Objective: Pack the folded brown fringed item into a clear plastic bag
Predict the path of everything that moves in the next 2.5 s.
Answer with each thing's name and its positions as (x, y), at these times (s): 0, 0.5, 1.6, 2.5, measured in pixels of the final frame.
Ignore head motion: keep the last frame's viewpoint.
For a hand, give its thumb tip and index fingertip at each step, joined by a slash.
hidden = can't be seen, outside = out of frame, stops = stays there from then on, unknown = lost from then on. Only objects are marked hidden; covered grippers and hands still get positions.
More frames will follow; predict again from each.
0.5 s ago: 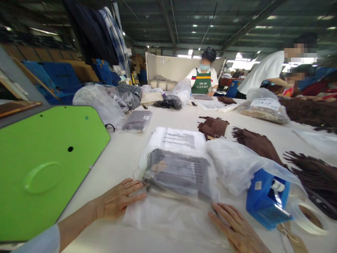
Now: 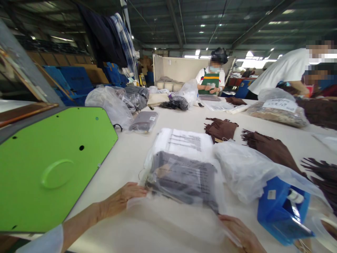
clear plastic bag containing folded brown scarf: (182, 186) (182, 187) (181, 194) (181, 195)
left hand: (139, 202)/(147, 197) (140, 184)/(138, 195) (164, 200)/(165, 182) (183, 212)/(191, 194)
right hand: (227, 238)/(213, 220) (227, 222)/(220, 212) (217, 214)/(212, 211) (294, 238)/(294, 236)

